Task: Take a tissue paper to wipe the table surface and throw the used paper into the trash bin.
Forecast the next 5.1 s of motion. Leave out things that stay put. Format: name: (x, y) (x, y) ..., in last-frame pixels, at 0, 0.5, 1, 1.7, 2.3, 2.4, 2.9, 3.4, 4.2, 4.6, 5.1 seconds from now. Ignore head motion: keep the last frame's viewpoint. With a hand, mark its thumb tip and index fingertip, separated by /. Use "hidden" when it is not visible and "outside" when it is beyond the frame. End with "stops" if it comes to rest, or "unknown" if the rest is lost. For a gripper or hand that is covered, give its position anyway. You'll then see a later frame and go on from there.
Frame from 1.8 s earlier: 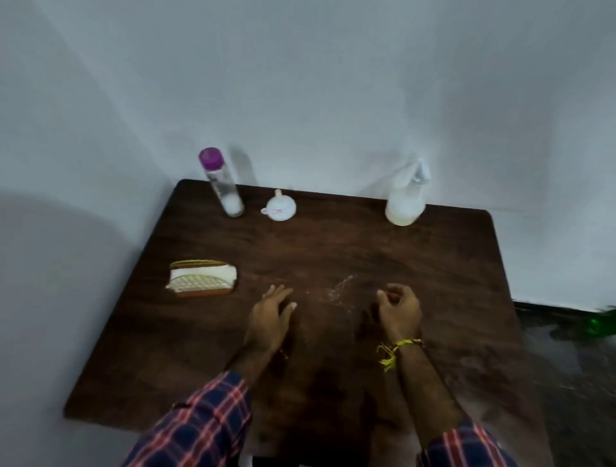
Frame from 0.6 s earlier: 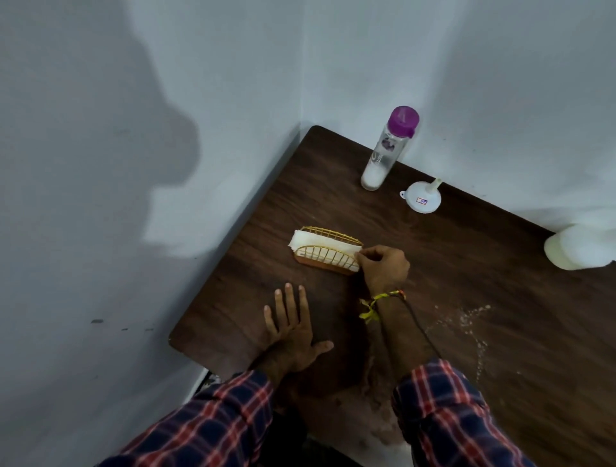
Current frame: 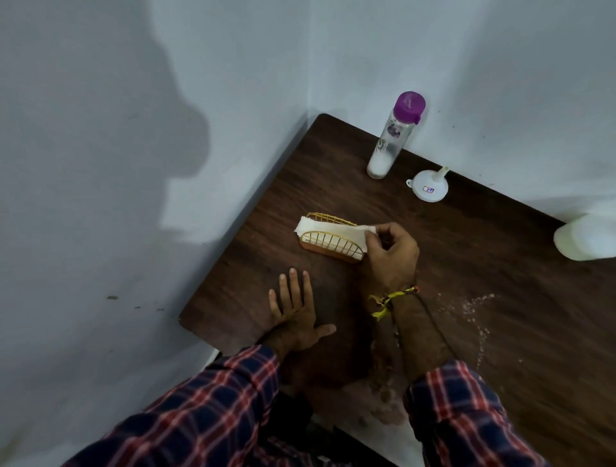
white tissue paper: (339, 231) (458, 293) (484, 272) (410, 273) (427, 312) (447, 301) (427, 333) (428, 358) (468, 343) (472, 320) (483, 318)
left hand: (336, 325)/(302, 273) (339, 327)/(306, 274) (365, 304)/(341, 270) (363, 305)/(338, 270) (358, 304)/(338, 271) (359, 305)/(340, 272) (360, 306)/(343, 274) (367, 346)/(355, 306) (395, 301)/(383, 273) (403, 303)/(379, 271) (393, 312)/(380, 274)
right hand: (370, 233)/(370, 231) (469, 277)/(468, 273) (494, 269)/(490, 265) (381, 291)/(392, 280) (398, 316)/(414, 297) (414, 303)/(435, 288) (389, 333)/(411, 313) (388, 358)/(408, 339) (425, 344)/(439, 321) (431, 323)/(446, 305) (441, 327)/(457, 306)

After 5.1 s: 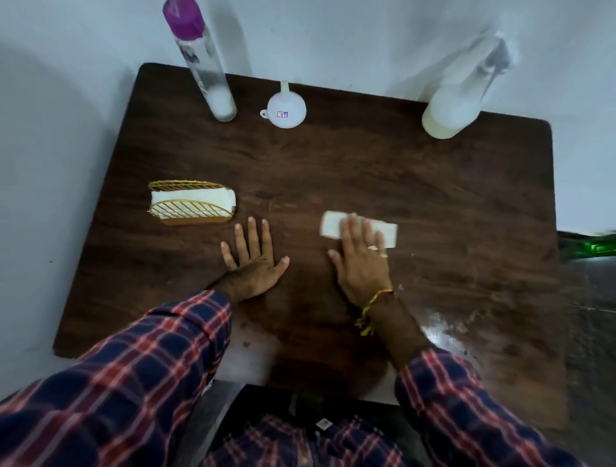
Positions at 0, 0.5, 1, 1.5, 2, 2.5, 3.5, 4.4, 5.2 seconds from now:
white tissue paper: (359, 229) (366, 273) (374, 329) (443, 297) (438, 240) (378, 169) (422, 280) (361, 332) (359, 333)
left hand: (287, 256)/(264, 222) (286, 257)/(263, 222) (291, 269)/(268, 234) (328, 254)/(303, 216) (321, 251)/(297, 214) (325, 249)/(301, 216) (321, 246)/(304, 217) (296, 317)/(295, 284) (303, 318)/(296, 284)
right hand: (333, 253)/(348, 225) (333, 296)/(353, 267) (339, 352)/(359, 320) (406, 300)/(430, 281) (403, 245)/(425, 230) (343, 181)/(365, 159) (380, 282)/(405, 267) (351, 347)/(357, 313) (383, 322)/(385, 318)

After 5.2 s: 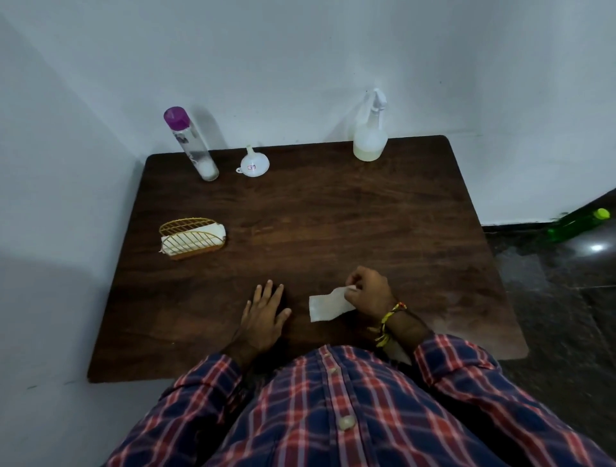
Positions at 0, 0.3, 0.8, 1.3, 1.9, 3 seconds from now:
white tissue paper: (332, 304) (329, 283) (221, 223) (171, 225) (169, 225) (508, 243)
left hand: (288, 306)/(280, 283) (266, 297)/(251, 272) (229, 314)/(198, 276) (224, 316)/(198, 276) (223, 316)/(198, 277) (445, 258)/(434, 229)
right hand: (349, 292)/(349, 287) (336, 275)/(335, 267) (225, 219)/(220, 212) (185, 229)/(179, 221) (179, 218)/(176, 214) (517, 236)/(519, 236)

